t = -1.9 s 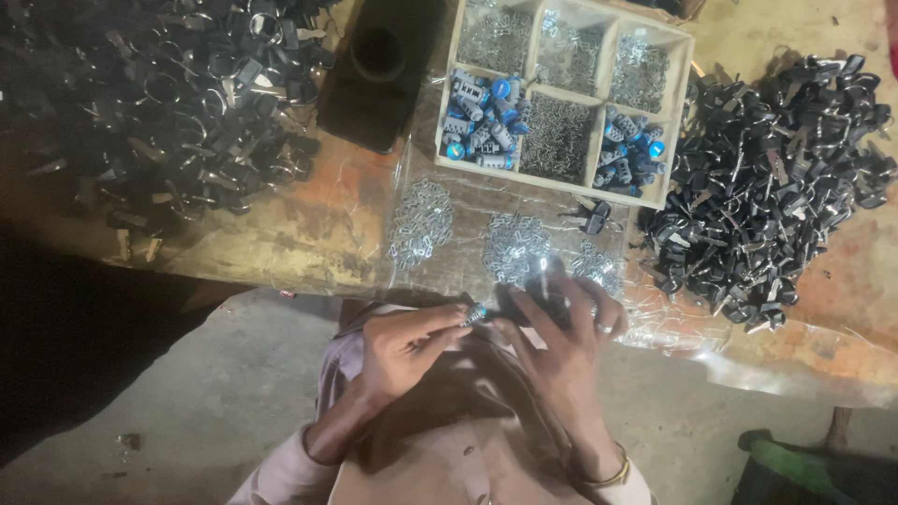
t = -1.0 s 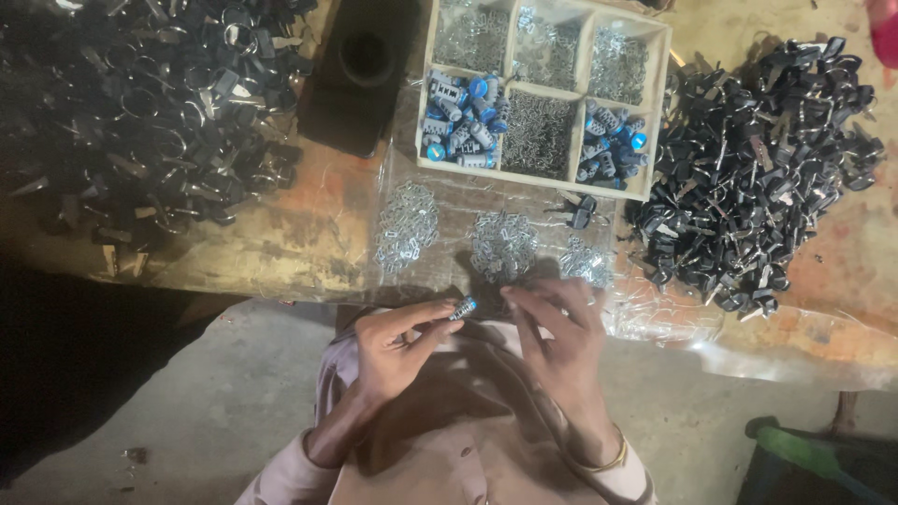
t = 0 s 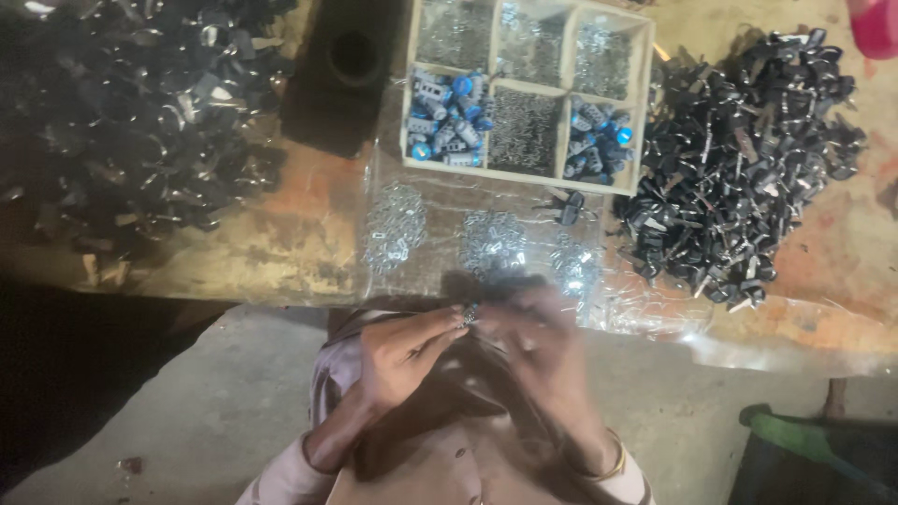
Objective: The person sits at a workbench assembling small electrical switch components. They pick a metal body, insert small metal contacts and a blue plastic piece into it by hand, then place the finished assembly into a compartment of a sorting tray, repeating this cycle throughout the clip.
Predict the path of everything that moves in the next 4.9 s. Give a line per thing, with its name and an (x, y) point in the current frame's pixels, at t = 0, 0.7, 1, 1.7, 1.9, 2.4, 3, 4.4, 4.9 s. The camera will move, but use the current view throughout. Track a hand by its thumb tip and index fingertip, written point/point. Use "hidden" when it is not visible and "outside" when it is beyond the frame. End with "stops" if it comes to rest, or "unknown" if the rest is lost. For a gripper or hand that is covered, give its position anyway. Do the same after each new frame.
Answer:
pair of black-headed keys: (567, 208) (567, 208) (567, 208) (567, 208) (567, 208) (567, 208) (573, 208) hidden (698, 82)
left hand: (455, 331)/(455, 313) (445, 327)/(442, 308) (446, 326)/(443, 305) (448, 323)/(446, 303) (449, 323)/(447, 302) (454, 329)/(456, 313) (457, 322)/(462, 305) (482, 325)/(471, 281) (481, 333)/(479, 295)
right hand: (502, 327)/(494, 302) (510, 318)/(549, 266) (506, 334)/(539, 285) (522, 340)/(521, 329) (498, 336)/(495, 322) (471, 334)/(484, 305) (570, 223)/(584, 206) (676, 36)/(673, 26) (672, 73)/(675, 53)

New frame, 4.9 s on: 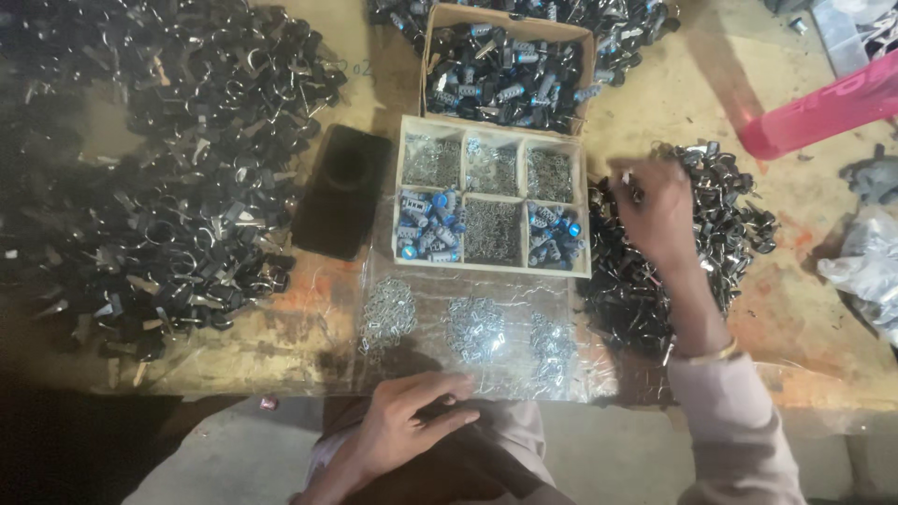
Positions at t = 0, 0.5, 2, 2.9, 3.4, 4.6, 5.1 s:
grey lock cylinder with blue cap: hidden hidden hidden hidden (506, 251) (476, 250) (477, 252)
left hand: (471, 418)/(466, 380) (464, 409)/(459, 383) (497, 280)/(507, 256) (536, 252)/(529, 244) (486, 247)/(497, 241) (472, 263)/(472, 234) (479, 264)/(473, 239)
right hand: (610, 179)/(610, 164) (611, 98)/(595, 51) (597, 300)/(601, 288) (536, 318)/(538, 296) (530, 273)/(529, 255) (495, 250)/(485, 246) (492, 253)/(484, 241)

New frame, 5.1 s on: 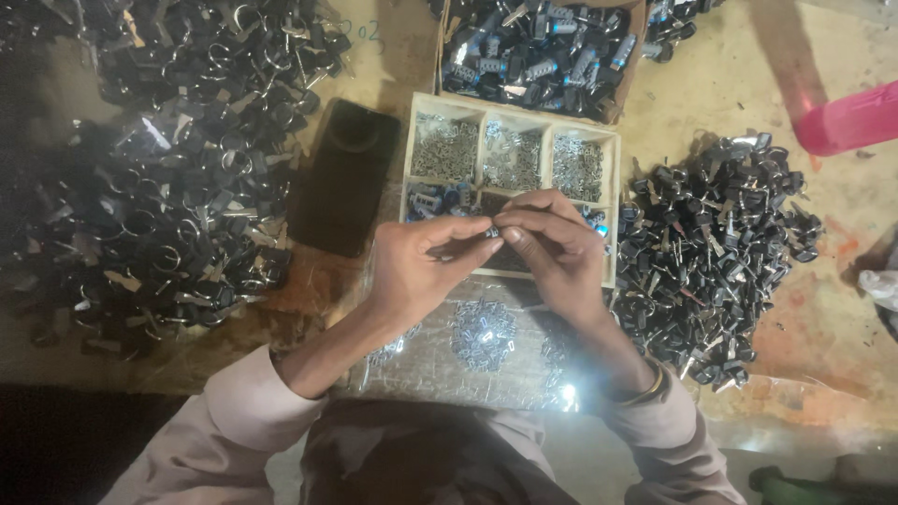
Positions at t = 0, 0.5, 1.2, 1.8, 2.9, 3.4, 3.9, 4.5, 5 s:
right hand: (506, 234)/(499, 221) (514, 234)/(521, 226) (517, 235)/(509, 223) (511, 235)/(504, 224) (522, 223)/(531, 214) (510, 244)/(501, 233) (506, 244)/(501, 230) (512, 241)/(505, 230) (520, 233)/(516, 215)

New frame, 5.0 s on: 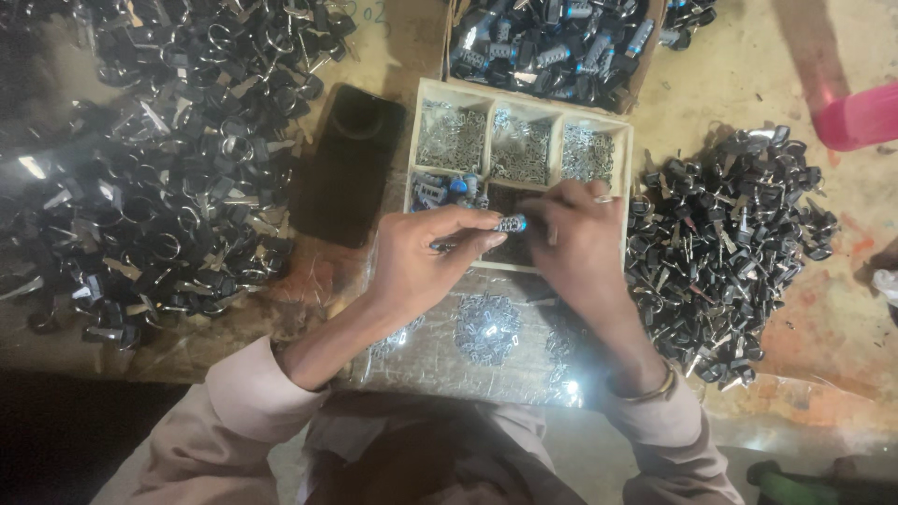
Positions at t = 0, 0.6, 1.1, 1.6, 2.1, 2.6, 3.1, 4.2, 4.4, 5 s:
grey lock cylinder with blue cap: (511, 223) (509, 225) (508, 225) (508, 224) (507, 228) (504, 229) (506, 226) (446, 323) (426, 361) (460, 369)
left hand: (493, 238)/(494, 217) (494, 238)/(493, 217) (494, 240)/(493, 219) (495, 239)/(493, 218) (495, 242)/(492, 222) (492, 242)/(491, 221) (492, 241)/(490, 222) (426, 335)/(421, 314) (414, 377)/(407, 353) (445, 387)/(441, 367)
right hand: (527, 225)/(523, 207) (529, 213)/(528, 202) (526, 223)/(517, 210) (531, 221)/(530, 206) (525, 230)/(523, 214) (523, 230)/(515, 214) (527, 233)/(510, 211) (493, 391)/(498, 357) (495, 401)/(509, 365) (488, 391)/(491, 382)

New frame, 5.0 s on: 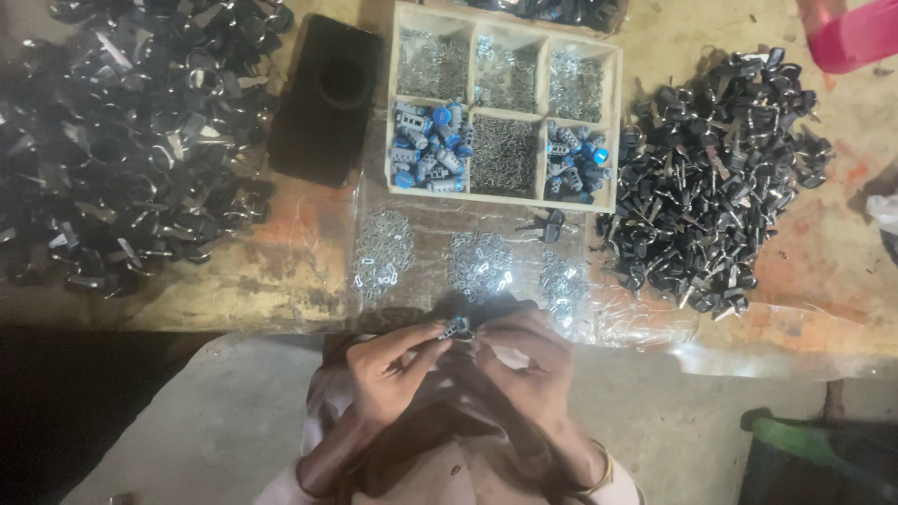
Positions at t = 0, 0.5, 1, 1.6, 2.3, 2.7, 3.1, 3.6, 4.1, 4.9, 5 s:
grey lock cylinder with blue cap: (455, 328) (458, 325) (399, 315) (443, 323) (445, 322) (402, 317) (422, 317) (435, 317) (444, 319) stops
left hand: (441, 346)/(436, 326) (447, 344)/(442, 325) (395, 337)/(385, 317) (434, 341)/(426, 324) (436, 341)/(431, 322) (398, 335)/(388, 317) (414, 334)/(405, 316) (425, 335)/(418, 316) (428, 337)/(427, 319) (433, 343)/(427, 327) (434, 342)/(427, 327)
right hand: (483, 348)/(486, 337) (473, 338)/(472, 321) (436, 310)/(442, 280) (474, 352)/(469, 326) (463, 338)/(469, 323) (427, 311)/(427, 269) (467, 350)/(454, 328) (453, 331)/(454, 319) (451, 341)/(460, 322) (482, 340)/(493, 310) (484, 340)/(491, 314)

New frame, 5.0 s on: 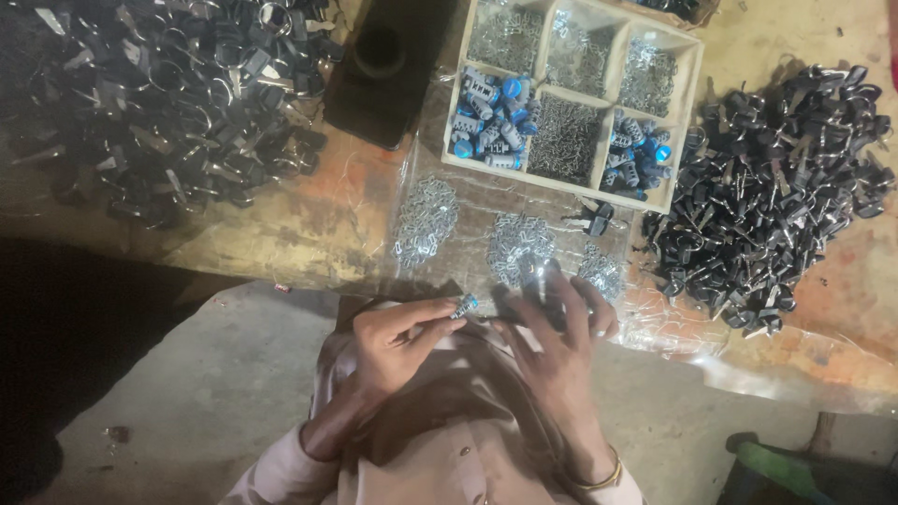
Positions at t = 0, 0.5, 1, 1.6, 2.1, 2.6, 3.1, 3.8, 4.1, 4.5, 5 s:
grey lock cylinder with blue cap: (464, 306) (467, 304) (472, 307) (481, 322) (470, 314) (473, 311) (478, 308) (480, 315) (475, 312) (477, 310) (484, 304)
left hand: (453, 322)/(448, 306) (456, 321)/(453, 305) (455, 325)/(456, 307) (467, 336)/(466, 318) (457, 329)/(454, 310) (461, 325)/(457, 306) (466, 326)/(463, 304) (468, 332)/(464, 309) (463, 328)/(458, 300) (466, 322)/(466, 301) (468, 323)/(472, 303)
right hand: (503, 327)/(515, 302) (495, 322)/(496, 310) (483, 324)/(502, 307) (552, 311)/(566, 286) (525, 339)/(562, 300) (518, 349)/(520, 338) (490, 324)/(500, 314) (536, 326)/(563, 290) (523, 344)/(558, 297) (528, 354)/(529, 343) (497, 326)/(501, 302)

